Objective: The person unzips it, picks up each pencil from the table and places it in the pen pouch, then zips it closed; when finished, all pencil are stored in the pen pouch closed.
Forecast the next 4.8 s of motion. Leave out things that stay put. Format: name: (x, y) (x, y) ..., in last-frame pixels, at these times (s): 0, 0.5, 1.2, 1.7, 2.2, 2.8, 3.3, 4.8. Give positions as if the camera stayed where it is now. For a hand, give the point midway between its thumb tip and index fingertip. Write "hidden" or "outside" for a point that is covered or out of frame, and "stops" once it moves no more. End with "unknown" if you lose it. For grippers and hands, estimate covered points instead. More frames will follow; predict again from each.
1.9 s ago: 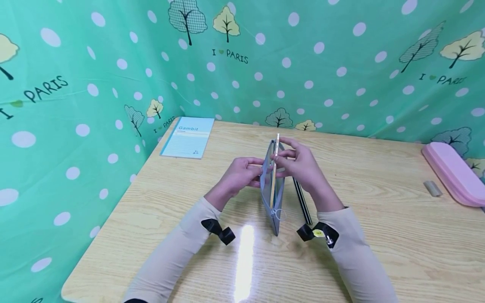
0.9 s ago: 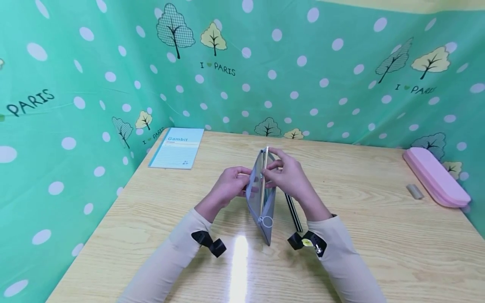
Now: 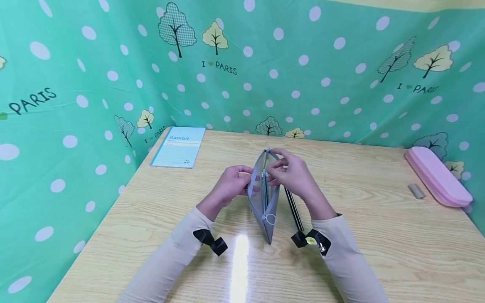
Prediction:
black pencil: (294, 205) (294, 205) (294, 205) (294, 205) (294, 205) (294, 205) (294, 205) (293, 196)
right hand: (268, 159) (278, 159) (285, 160) (299, 174) (294, 181) (293, 187) (289, 186) (295, 182)

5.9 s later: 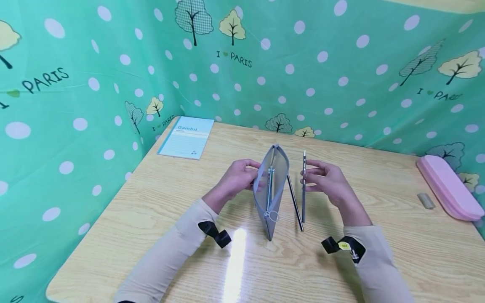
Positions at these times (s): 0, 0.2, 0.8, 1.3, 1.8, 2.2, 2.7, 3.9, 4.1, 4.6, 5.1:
black pencil: (304, 188) (302, 186) (294, 182) (286, 179) (279, 174) (274, 173) (273, 172) (274, 183) (274, 184) hidden hidden
right hand: (304, 169) (302, 167) (297, 160) (289, 157) (282, 153) (278, 151) (277, 151) (287, 149) (292, 150) (293, 155) (294, 157)

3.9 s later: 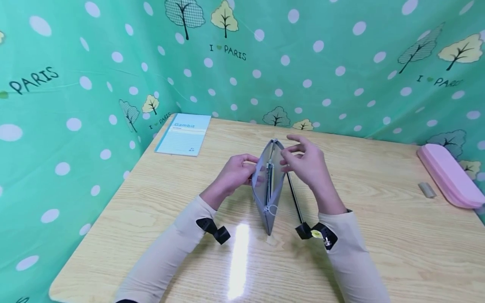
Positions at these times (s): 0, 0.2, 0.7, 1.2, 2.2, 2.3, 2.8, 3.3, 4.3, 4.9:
right hand: (283, 143) (288, 144) (289, 149) (291, 151) (289, 164) (294, 167) (299, 173) (291, 173) (287, 178) (290, 180)

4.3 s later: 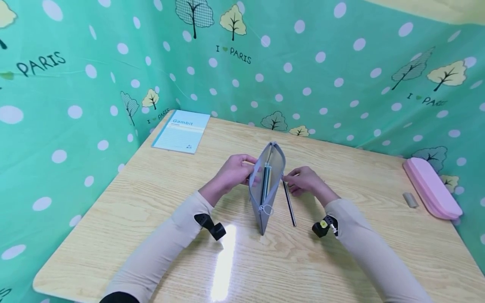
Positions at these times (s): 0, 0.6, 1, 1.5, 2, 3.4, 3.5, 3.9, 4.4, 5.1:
dark blue pencil: (289, 199) (293, 198) (299, 193) (306, 187) (303, 182) (283, 175) (282, 174) (279, 170) (272, 168) (272, 168)
right hand: (283, 180) (286, 182) (296, 176) (306, 168) (306, 163) (287, 153) (286, 152) (283, 149) (277, 146) (276, 145)

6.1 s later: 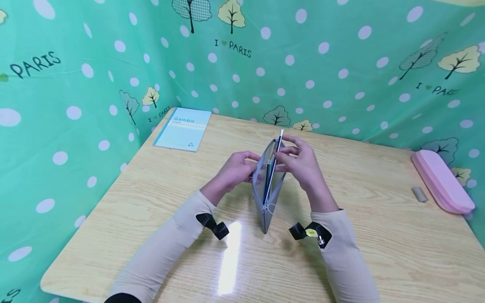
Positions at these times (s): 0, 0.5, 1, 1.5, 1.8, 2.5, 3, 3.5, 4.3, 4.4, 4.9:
gray mesh pen pouch: (268, 185) (268, 184) (268, 183) (268, 178) (269, 179) (278, 167) (281, 158) (286, 158) (284, 176) (285, 177) (277, 172)
dark blue pencil: (274, 167) (271, 176) (270, 177) hidden hidden hidden hidden hidden hidden hidden hidden
left hand: (258, 164) (258, 164) (258, 163) (255, 162) (256, 163) (263, 161) (274, 169) (272, 168) (258, 158) (255, 156) (241, 153)
right hand: (277, 144) (282, 143) (270, 168) (266, 209) (266, 205) (278, 177) (277, 169) (274, 167) (301, 156) (304, 155) (321, 155)

